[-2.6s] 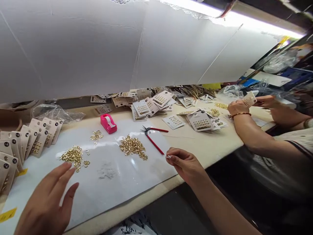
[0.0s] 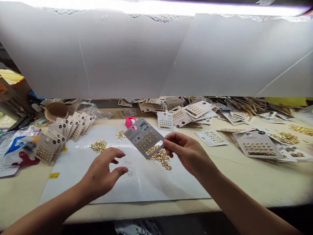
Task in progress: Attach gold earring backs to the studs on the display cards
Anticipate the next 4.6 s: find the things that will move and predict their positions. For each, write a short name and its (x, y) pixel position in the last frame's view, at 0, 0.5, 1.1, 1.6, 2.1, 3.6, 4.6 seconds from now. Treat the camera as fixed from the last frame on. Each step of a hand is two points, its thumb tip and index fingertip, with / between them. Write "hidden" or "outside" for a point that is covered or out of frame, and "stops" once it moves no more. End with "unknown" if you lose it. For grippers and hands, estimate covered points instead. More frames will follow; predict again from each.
white earring display card: (145, 138) (124, 147) (129, 145) (117, 152) (121, 159) (121, 154) (119, 163)
left hand: (125, 166)/(126, 156) (117, 150)/(116, 147) (111, 140)/(114, 143) (118, 150)/(119, 141) (126, 159)/(128, 146) (123, 166)/(128, 151) (123, 158)/(124, 154)
right hand: (162, 141)/(165, 144) (146, 146)/(142, 145) (134, 151)/(132, 152) (138, 147)/(135, 145) (130, 151)/(123, 143) (134, 151)/(125, 138) (128, 154)/(125, 157)

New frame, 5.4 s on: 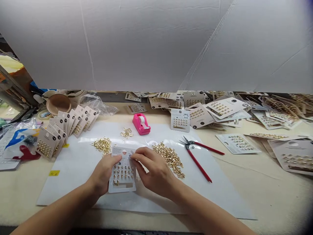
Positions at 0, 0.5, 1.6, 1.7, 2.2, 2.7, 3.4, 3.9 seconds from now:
white earring display card: (122, 170) (130, 179) (124, 169) (123, 168) (123, 167) (121, 170) stops
left hand: (125, 155)/(131, 154) (133, 165)/(142, 167) (124, 163)/(126, 161) (122, 161)/(124, 157) (121, 160)/(122, 157) (128, 165)/(128, 165) (123, 166)/(122, 168) (124, 165)/(125, 168)
right hand: (137, 160)/(130, 159) (134, 162)/(132, 166) (152, 148)/(151, 151) (152, 148)/(151, 151) (142, 157)/(135, 155) (138, 161)/(137, 167) (137, 158)/(133, 161) (136, 161)/(134, 163)

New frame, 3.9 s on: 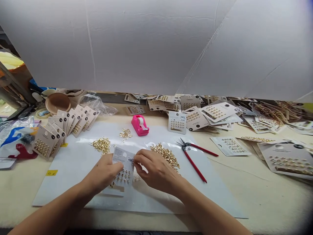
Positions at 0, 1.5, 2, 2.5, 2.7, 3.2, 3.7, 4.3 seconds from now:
white earring display card: (120, 172) (121, 172) (122, 172) (121, 171) (122, 173) (121, 171) (127, 156) (122, 149)
left hand: (124, 164)/(124, 167) (130, 167)/(130, 158) (129, 165)/(130, 158) (128, 169)/(128, 158) (128, 163)/(130, 160) (124, 153)/(131, 156) (120, 148)/(141, 155) (123, 147)/(120, 146)
right hand: (136, 161)/(133, 163) outside outside outside (302, 219)/(289, 214) (141, 154)/(139, 155) (143, 140)/(142, 144) (135, 158)/(133, 159)

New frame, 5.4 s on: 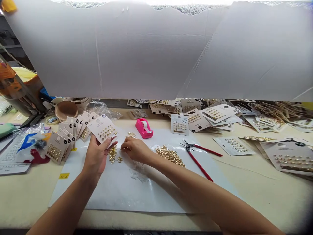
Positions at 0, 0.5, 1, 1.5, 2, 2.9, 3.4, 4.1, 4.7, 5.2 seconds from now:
white earring display card: (103, 129) (115, 136) (121, 140) (121, 140) (123, 140) (132, 148) (133, 152) (128, 146) (127, 150) (126, 148)
left hand: (113, 137)/(105, 130) (121, 144)/(115, 135) (127, 148)/(122, 139) (127, 149)/(122, 139) (127, 149)/(122, 139) (138, 159)/(135, 157) (137, 158)/(138, 161) (136, 157)/(138, 146) (138, 160)/(136, 143) (138, 161)/(135, 144)
right hand: (125, 149)/(122, 150) (138, 143)/(134, 144) (133, 150)/(129, 152) (131, 150)/(128, 152) (145, 140)/(141, 139) (141, 159)/(138, 160) (137, 158)/(136, 160) (143, 165)/(134, 166) (167, 147)/(164, 148) (167, 149)/(162, 151)

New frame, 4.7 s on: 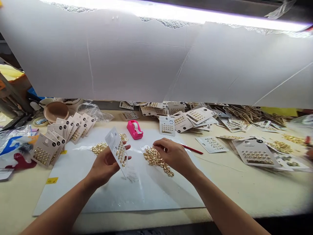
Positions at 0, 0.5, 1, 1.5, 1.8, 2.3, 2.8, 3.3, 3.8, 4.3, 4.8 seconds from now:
red-handled pliers: (186, 150) (186, 150) (186, 150) (186, 150) (186, 150) (186, 150) (186, 150) (186, 150) (182, 153) (184, 155) (160, 166)
right hand: (155, 147)/(152, 148) (155, 149)/(151, 151) (145, 152)/(144, 155) (143, 153)/(139, 154) (141, 158)/(135, 157) (174, 154)/(178, 146) (142, 158)/(140, 162) (142, 164)/(140, 165) (176, 156)/(182, 146) (188, 161)/(181, 151) (165, 174)/(158, 160)

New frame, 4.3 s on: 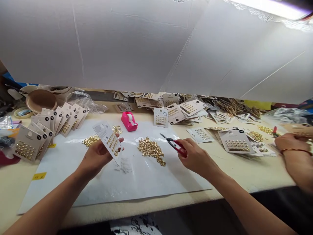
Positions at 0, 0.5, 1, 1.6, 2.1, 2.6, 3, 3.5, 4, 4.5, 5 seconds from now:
white earring display card: (109, 142) (110, 143) (111, 143) (112, 145) (110, 145) (109, 145) (109, 147) (111, 143) (114, 150) (117, 152) (119, 153)
red-handled pliers: (177, 145) (154, 157) (151, 157) (145, 157) (138, 160) (136, 161) (135, 160) (135, 155) (129, 154) (131, 158) (134, 160)
left hand: (122, 151)/(119, 136) (122, 152)/(122, 139) (123, 152)/(121, 139) (122, 153)/(121, 139) (119, 156)/(120, 140) (120, 153)/(119, 142) (119, 153)/(116, 142) (118, 147)/(116, 146) (114, 150)/(113, 151) (116, 153)/(115, 154) (121, 152)/(120, 155)
right hand: (179, 151)/(173, 142) (157, 164)/(151, 151) (156, 164)/(148, 152) (144, 168)/(141, 149) (138, 172)/(136, 152) (136, 171)/(133, 153) (136, 169)/(132, 154) (132, 166)/(129, 156) (128, 166)/(125, 158) (131, 168)/(126, 162) (134, 170)/(130, 159)

